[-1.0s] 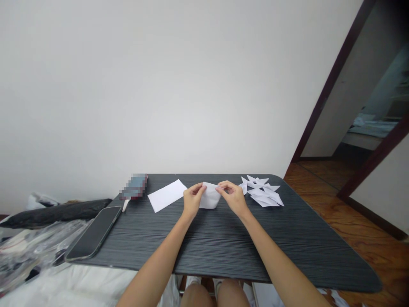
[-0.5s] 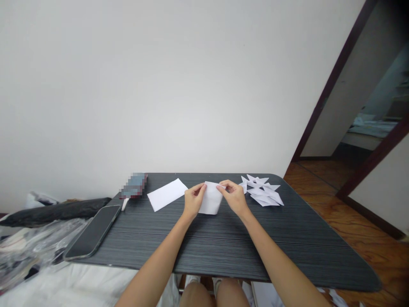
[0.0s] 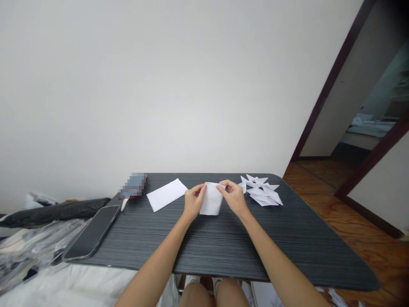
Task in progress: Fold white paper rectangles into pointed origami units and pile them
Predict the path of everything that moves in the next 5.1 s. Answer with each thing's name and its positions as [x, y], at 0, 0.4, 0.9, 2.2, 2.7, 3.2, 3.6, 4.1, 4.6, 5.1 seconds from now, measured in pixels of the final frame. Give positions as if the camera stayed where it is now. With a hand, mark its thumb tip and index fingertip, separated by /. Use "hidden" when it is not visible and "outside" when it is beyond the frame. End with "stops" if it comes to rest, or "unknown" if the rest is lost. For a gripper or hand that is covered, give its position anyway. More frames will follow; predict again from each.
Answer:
left hand: [205, 188]/[208, 186] [204, 187]/[206, 186] [200, 184]/[202, 184] [206, 191]/[210, 190] [207, 191]/[210, 187] [204, 185]/[211, 188] [210, 193]/[213, 192] [212, 194]/[213, 193] [212, 194]/[213, 193] [209, 190]/[209, 192]
right hand: [218, 186]/[218, 185] [218, 187]/[216, 191] [210, 200]/[209, 203] [224, 189]/[221, 187] [225, 188]/[220, 182] [218, 197]/[217, 202] [216, 196]/[215, 202] [216, 197]/[216, 203] [216, 197]/[217, 203] [217, 193]/[217, 188]

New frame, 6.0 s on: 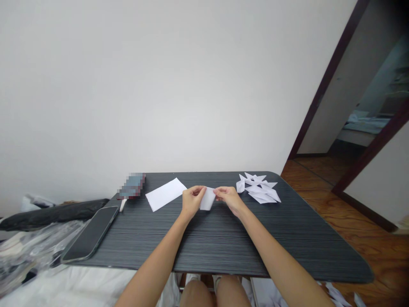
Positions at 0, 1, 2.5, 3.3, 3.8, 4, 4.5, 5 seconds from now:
folded white paper: [208, 199] [202, 194] [216, 191] [217, 196] [217, 193] [216, 193] [216, 194] [216, 196]
left hand: [205, 189]/[207, 189] [194, 183]/[197, 187] [209, 191]/[211, 188] [212, 194]/[214, 196] [211, 192]/[212, 195] [211, 192]/[212, 190] [207, 197]/[212, 193] [209, 192]/[210, 204]
right hand: [213, 191]/[212, 193] [209, 197]/[211, 204] [218, 187]/[217, 189] [217, 189]/[220, 192] [216, 192]/[223, 173] [218, 193]/[224, 172] [218, 193]/[215, 190] [215, 195]/[210, 196]

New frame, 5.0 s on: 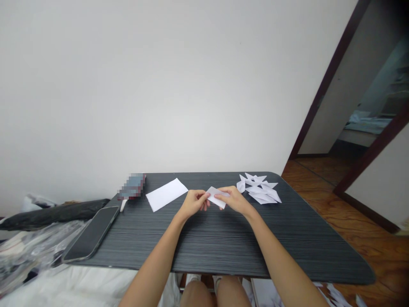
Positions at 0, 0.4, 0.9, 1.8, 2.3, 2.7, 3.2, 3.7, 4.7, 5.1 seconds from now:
folded white paper: [217, 197] [217, 200] [218, 201] [217, 202] [215, 195] [215, 196] [215, 200] [212, 209] [212, 203] [212, 203]
left hand: [210, 192]/[210, 205] [208, 191]/[212, 197] [211, 195]/[213, 199] [212, 196]/[212, 203] [207, 189]/[209, 189] [208, 190]/[208, 190] [210, 191]/[209, 193] [212, 202]/[212, 198] [212, 205]/[215, 204] [207, 200]/[207, 203]
right hand: [215, 196]/[211, 196] [217, 197]/[210, 195] [218, 198]/[212, 198] [215, 194]/[214, 199] [215, 192]/[213, 190] [213, 193]/[212, 190] [213, 196]/[212, 195] [215, 203]/[212, 202] [215, 204]/[210, 205] [218, 200]/[218, 203]

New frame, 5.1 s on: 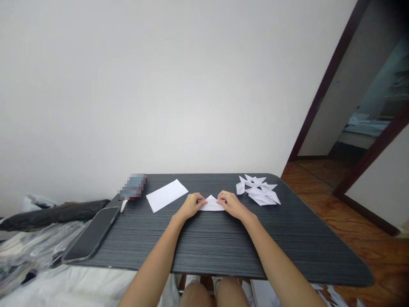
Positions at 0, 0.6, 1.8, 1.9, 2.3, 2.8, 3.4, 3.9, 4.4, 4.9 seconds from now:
folded white paper: [212, 204] [211, 204] [209, 201] [210, 202] [210, 204] [208, 199] [209, 200] [206, 201] [207, 201] [206, 193]
left hand: [207, 202]/[207, 204] [204, 201]/[209, 204] [205, 202]/[206, 204] [204, 203]/[206, 205] [204, 204]/[207, 206] [201, 201]/[202, 202] [203, 206]/[211, 208] [197, 204]/[197, 209] [198, 203]/[198, 199] [197, 193]/[201, 196]
right hand: [218, 201]/[217, 204] [221, 204]/[212, 206] [218, 200]/[216, 204] [218, 201]/[217, 206] [216, 203]/[215, 209] [215, 199]/[216, 204] [216, 205]/[208, 206] [218, 202]/[218, 205] [209, 204]/[210, 195] [211, 197]/[210, 197]

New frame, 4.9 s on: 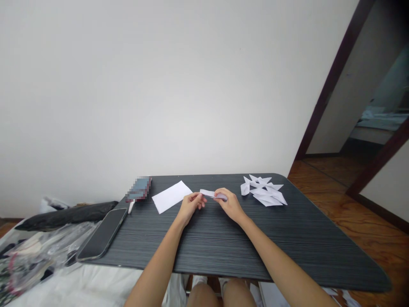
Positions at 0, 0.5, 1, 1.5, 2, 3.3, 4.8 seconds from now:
left hand: [202, 194]/[205, 197] [203, 194]/[205, 197] [200, 194]/[202, 195] [203, 194]/[205, 195] [203, 195]/[204, 194] [207, 214]/[205, 203] [216, 197]/[214, 201]
right hand: [216, 198]/[214, 198] [217, 201]/[211, 202] [222, 196]/[215, 191] [222, 195]/[218, 195] [224, 194]/[220, 193] [227, 210]/[221, 205] [217, 195]/[215, 198]

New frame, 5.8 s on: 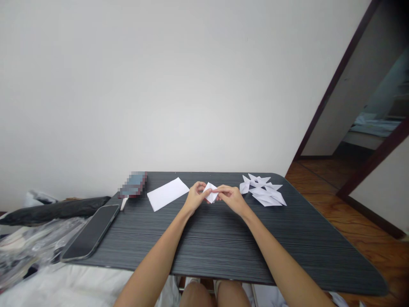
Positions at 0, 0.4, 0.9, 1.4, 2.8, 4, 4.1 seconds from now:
folded white paper: [211, 193] [210, 198] [209, 199] [211, 197] [215, 203] stops
left hand: [211, 189]/[209, 188] [211, 188]/[211, 191] [208, 188]/[209, 192] [208, 187]/[209, 191] [212, 204]/[214, 206] [209, 201]/[210, 203] [209, 200]/[209, 203]
right hand: [218, 193]/[212, 192] [214, 195]/[212, 193] [213, 200]/[210, 198] [215, 192]/[211, 194] [221, 202]/[218, 204] [219, 199]/[219, 203] [218, 199]/[219, 203]

